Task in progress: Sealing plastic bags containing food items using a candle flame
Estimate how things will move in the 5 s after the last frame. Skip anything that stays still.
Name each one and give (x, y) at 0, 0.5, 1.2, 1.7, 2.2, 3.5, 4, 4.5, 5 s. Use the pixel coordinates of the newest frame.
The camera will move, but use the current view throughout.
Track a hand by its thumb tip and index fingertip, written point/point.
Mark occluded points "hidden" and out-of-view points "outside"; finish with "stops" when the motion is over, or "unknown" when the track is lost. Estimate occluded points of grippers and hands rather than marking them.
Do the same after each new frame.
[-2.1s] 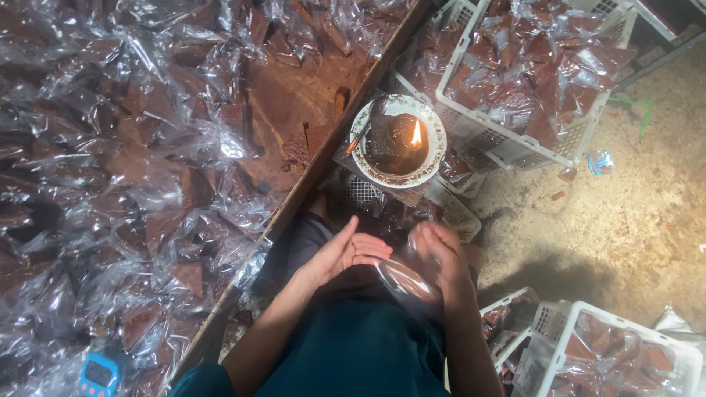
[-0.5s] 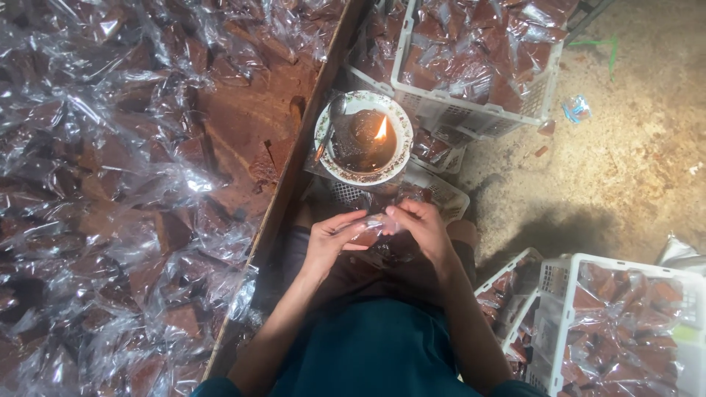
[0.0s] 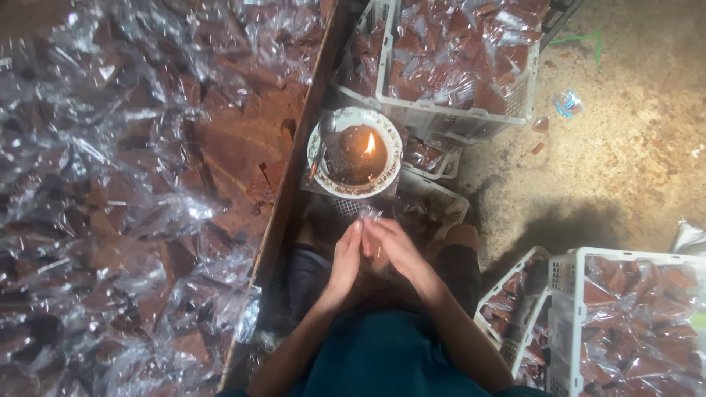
brown wedge in clear plastic bag: (373, 237) (372, 189) (368, 232) hidden hidden hidden hidden hidden hidden
brown wedge in clear plastic bag: (196, 189) (196, 189) (196, 189) (186, 216) (358, 244) (358, 229) (372, 191) (371, 217) hidden
left hand: (359, 215)/(376, 227) (341, 215)/(362, 216) (354, 227)/(352, 214) (207, 194)/(188, 197) (330, 206)/(331, 189) (352, 217)/(352, 212) (358, 209)/(382, 219) (353, 215)/(358, 210) (227, 192)/(206, 164)
right hand: (361, 215)/(366, 214) (369, 169)/(362, 176) (360, 224)/(359, 205) (378, 261)/(378, 243) (352, 240)/(351, 227) (381, 218)/(380, 208) (364, 163)/(360, 172) (360, 199)/(360, 182) (375, 241)/(368, 232)

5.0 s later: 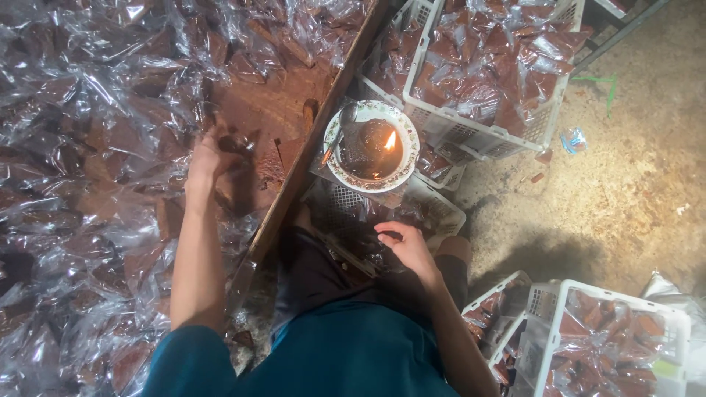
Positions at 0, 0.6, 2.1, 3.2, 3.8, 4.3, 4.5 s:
brown wedge in clear plastic bag: (226, 149) (348, 219) (365, 227) (395, 245) hidden hidden hidden
brown wedge in clear plastic bag: hidden hidden (196, 111) (196, 111) (191, 112) (361, 225) (367, 216)
left hand: (238, 157)/(222, 123) (352, 209)/(342, 200) (366, 218)/(365, 211) (374, 231)/(378, 225) (205, 107)/(197, 101) (353, 201)/(355, 203) (366, 218)/(361, 215)
right hand: (379, 236)/(374, 225) (375, 206)/(368, 207) (390, 218)/(391, 213) (389, 221)/(389, 216) (393, 252)/(393, 247) (380, 209)/(381, 207) (388, 207)/(393, 218)

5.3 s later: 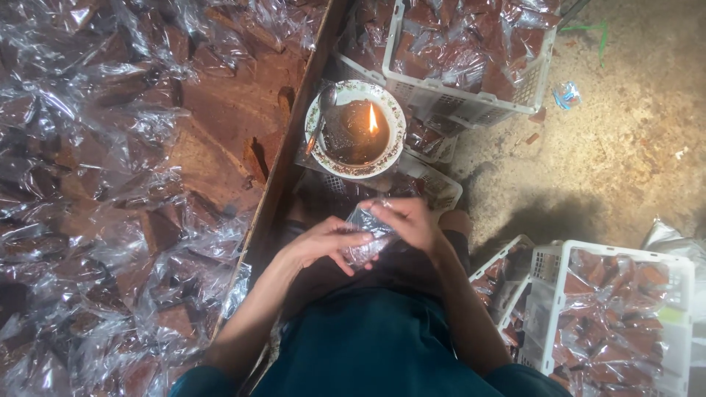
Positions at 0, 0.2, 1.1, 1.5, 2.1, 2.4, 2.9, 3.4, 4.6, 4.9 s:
brown wedge in clear plastic bag: (364, 237) (366, 225) (357, 190) (351, 184) hidden hidden hidden hidden hidden hidden
brown wedge in clear plastic bag: hidden hidden hidden hidden (151, 130) (149, 129) (351, 221) (358, 236) (352, 197) (375, 164)
left hand: (375, 242)/(376, 245) (373, 231)/(375, 228) (349, 183)/(362, 190) (342, 181)/(352, 185) (177, 147)/(149, 137) (167, 146)/(147, 140) (352, 213)/(346, 219) (359, 250)/(358, 251) (335, 179)/(353, 174) (354, 197)/(373, 202)
right hand: (368, 203)/(358, 203) (387, 209)/(386, 179) (364, 165)/(358, 163) (358, 172)/(364, 162) (399, 227)/(386, 210) (382, 245)/(371, 233) (365, 191)/(363, 200) (379, 231)/(373, 227) (358, 206)/(351, 220) (377, 148)/(368, 161)

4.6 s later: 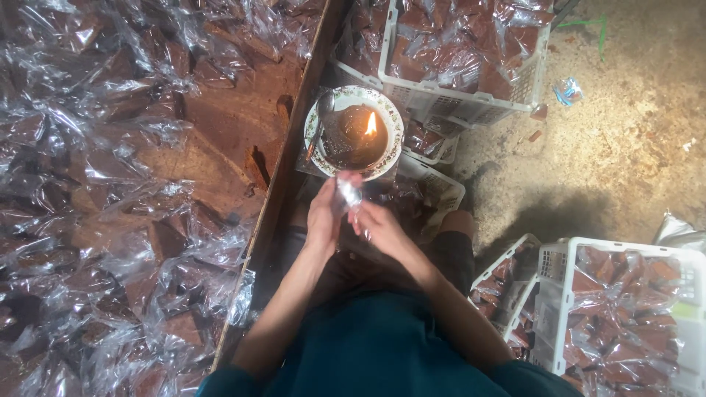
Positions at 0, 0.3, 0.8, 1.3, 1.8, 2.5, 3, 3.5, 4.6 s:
brown wedge in clear plastic bag: (351, 198) (373, 165) (371, 207) hidden hidden hidden hidden hidden hidden
brown wedge in clear plastic bag: (165, 111) (165, 111) (165, 111) (165, 111) (167, 115) (341, 249) (354, 245) (351, 263) (330, 263)
left hand: (333, 181)/(351, 175) (353, 199)/(372, 202) (358, 202)/(366, 192) (189, 108)/(171, 92) (179, 113)/(181, 113) (353, 221)/(357, 225) (365, 241)/(371, 240) (371, 287)/(370, 268) (344, 270)/(351, 266)
right hand: (358, 207)/(351, 221) (375, 150)/(366, 163) (376, 180)/(368, 169) (393, 251)/(392, 235) (379, 260)/(379, 249) (352, 227)/(360, 223) (372, 224)/(380, 195) (357, 228)/(361, 234) (372, 241)/(365, 230)

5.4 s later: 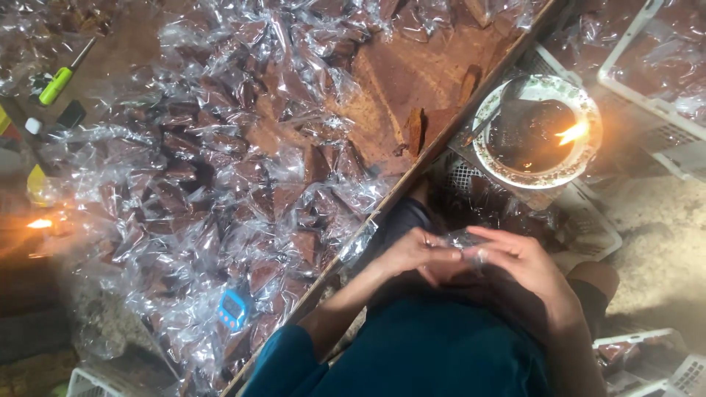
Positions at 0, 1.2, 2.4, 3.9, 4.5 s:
brown wedge in clear plastic bag: (458, 259) (508, 220) hidden hidden hidden
brown wedge in clear plastic bag: hidden hidden (325, 151) (504, 238) (496, 247)
left hand: (463, 261)/(455, 259) (467, 193)/(479, 198) (361, 158)/(357, 153) (496, 207)/(505, 222) (488, 264)/(488, 261)
right hand: (482, 253)/(469, 236) (505, 207)/(497, 214) (510, 252)/(529, 230) (555, 219)/(525, 216) (548, 243)/(551, 212)

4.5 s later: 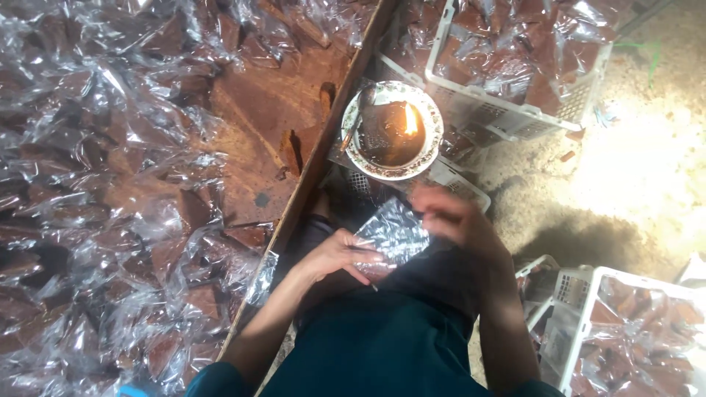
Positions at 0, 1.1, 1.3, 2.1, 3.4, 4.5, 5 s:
brown wedge in clear plastic bag: (386, 243) (398, 209) (385, 207) (399, 203) hidden hidden hidden
brown wedge in clear plastic bag: hidden hidden hidden hidden (412, 210) (384, 229) (395, 190)
left hand: (383, 261)/(384, 257) (386, 196)/(401, 212) (385, 175)/(397, 183) (389, 195)/(398, 192) (396, 222)/(379, 187) (395, 228)/(393, 214) (383, 188)/(400, 199)
right hand: (419, 228)/(414, 201) (405, 189)/(395, 210) (384, 208)/(376, 219) (410, 176)/(402, 158) (405, 219)/(409, 200) (413, 222)/(412, 223) (404, 167)/(403, 165)

